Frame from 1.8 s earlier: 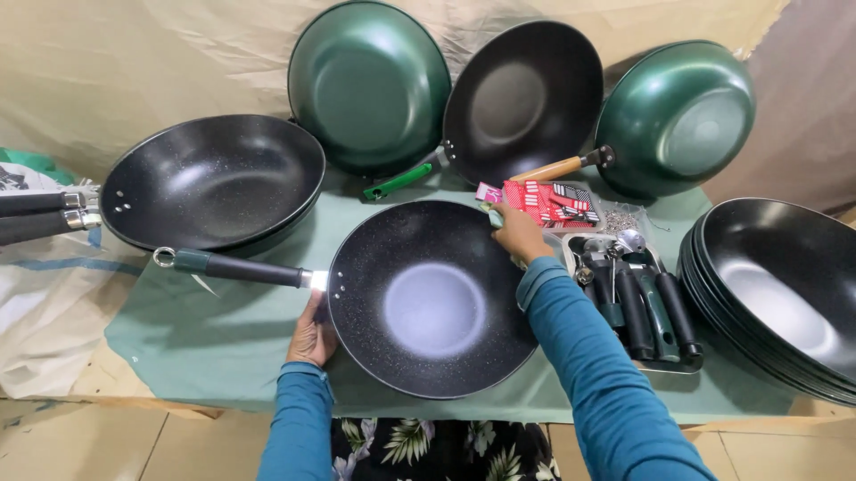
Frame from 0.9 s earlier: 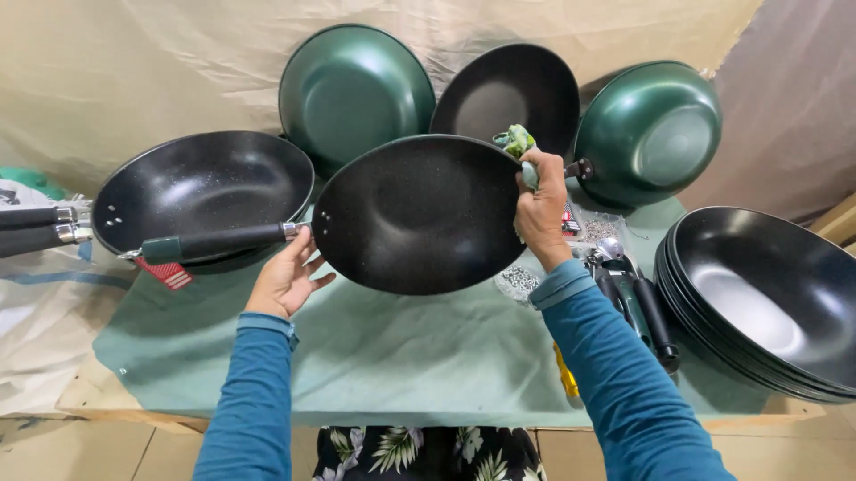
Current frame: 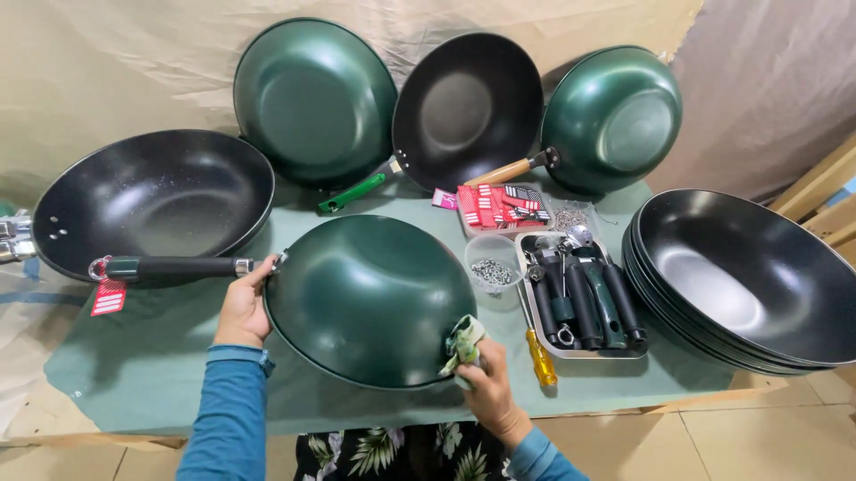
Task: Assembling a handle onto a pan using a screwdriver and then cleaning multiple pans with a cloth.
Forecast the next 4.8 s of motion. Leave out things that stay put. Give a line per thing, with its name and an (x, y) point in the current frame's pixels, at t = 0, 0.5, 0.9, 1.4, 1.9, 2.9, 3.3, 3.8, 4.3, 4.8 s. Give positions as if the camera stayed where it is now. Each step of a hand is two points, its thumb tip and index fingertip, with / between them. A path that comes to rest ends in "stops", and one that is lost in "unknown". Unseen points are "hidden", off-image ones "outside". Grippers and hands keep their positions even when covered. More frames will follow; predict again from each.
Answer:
green wok with black handle and red tag: (369, 302) (377, 316) (380, 319) (378, 313) stops
green and white cloth: (464, 347) (473, 359) (470, 346) (491, 331) (384, 293) (220, 314) (156, 322) (238, 315) (213, 319) (217, 317)
left hand: (266, 263)/(275, 256) (272, 287)/(277, 273) (279, 308)/(289, 306) (278, 309)/(279, 306) (278, 316)/(260, 315) (224, 329)/(207, 305) (166, 323)/(144, 325) (253, 327)/(245, 299) (220, 313)/(203, 305) (213, 304)/(204, 304)
right hand: (455, 371)/(458, 367) (466, 385)/(467, 373) (470, 383)/(461, 361) (485, 334)/(496, 308) (424, 249)/(426, 220) (388, 250)/(384, 240) stops

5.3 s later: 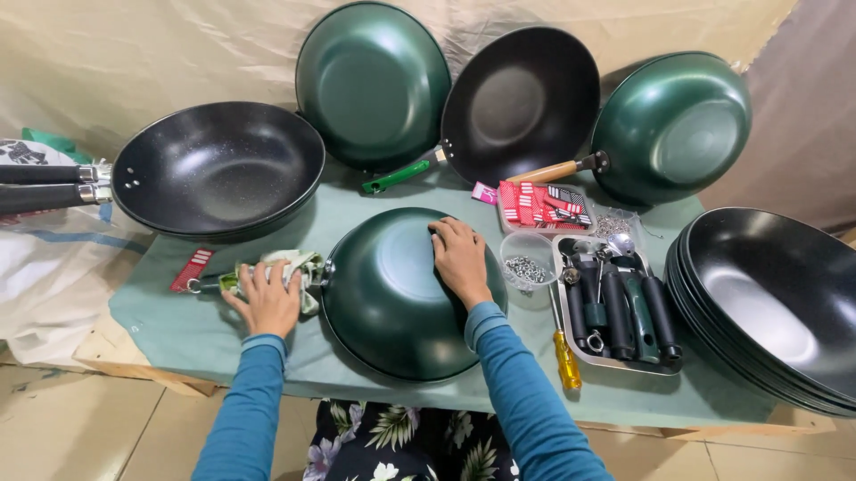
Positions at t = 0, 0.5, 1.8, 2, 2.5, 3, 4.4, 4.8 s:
green and white cloth: (282, 278) (223, 277) (246, 275) (273, 279) (263, 275) (235, 275) (244, 278) (258, 277)
left hand: (298, 275)/(284, 266) (226, 265)/(210, 273) (266, 279)/(246, 267) (290, 285)/(275, 263) (271, 261)/(256, 265) (237, 265)/(226, 267) (236, 270)/(233, 271) (241, 269)/(241, 272)
right hand: (434, 233)/(430, 225) (442, 236)/(449, 224) stops

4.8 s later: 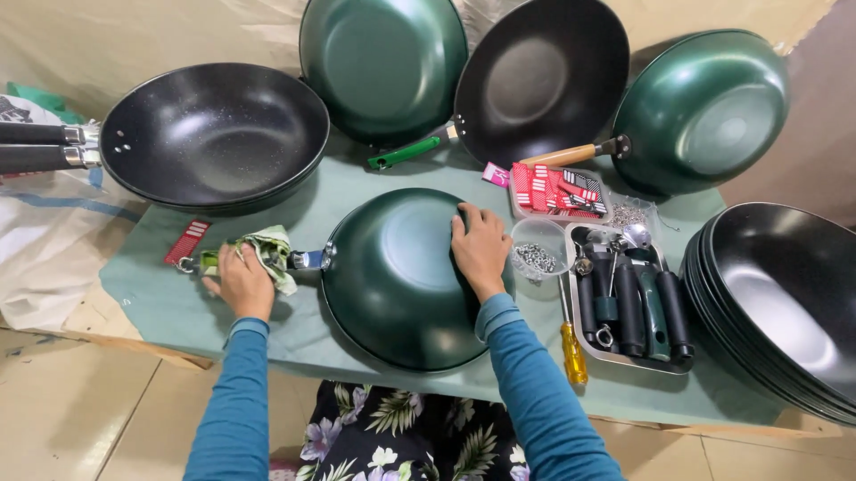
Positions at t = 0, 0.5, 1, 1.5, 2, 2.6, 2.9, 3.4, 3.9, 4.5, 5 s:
green and white cloth: (261, 257) (369, 262) (369, 203) (401, 241) (357, 208) (383, 204) (397, 228) (414, 197) (417, 238) (374, 207) (402, 204)
left hand: (244, 247)/(244, 250) (367, 270)/(355, 243) (374, 194)/(354, 195) (427, 260)/(411, 227) (360, 207)/(340, 206) (394, 202)/(369, 192) (415, 248)/(398, 215) (430, 205)/(415, 182) (451, 268)/(439, 237) (386, 207)/(358, 202) (426, 222)/(407, 191)

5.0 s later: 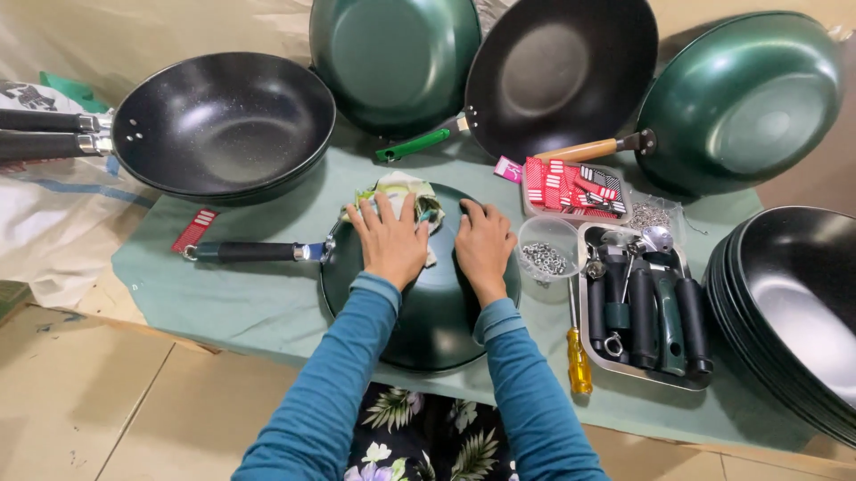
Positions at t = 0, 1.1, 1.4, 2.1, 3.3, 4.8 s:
green and white cloth: (401, 206) (410, 203) (409, 232) (362, 206) (392, 192) (446, 199)
left hand: (426, 224)/(407, 192) (430, 219)/(415, 193) (435, 262)/(424, 230) (368, 202)/(348, 201) (413, 207)/(379, 165) (398, 198)/(387, 192)
right hand: (466, 215)/(462, 202) (466, 216)/(463, 204) (468, 216)/(463, 204) (466, 219)/(464, 206) (426, 190)/(410, 175) (436, 223)/(442, 214)

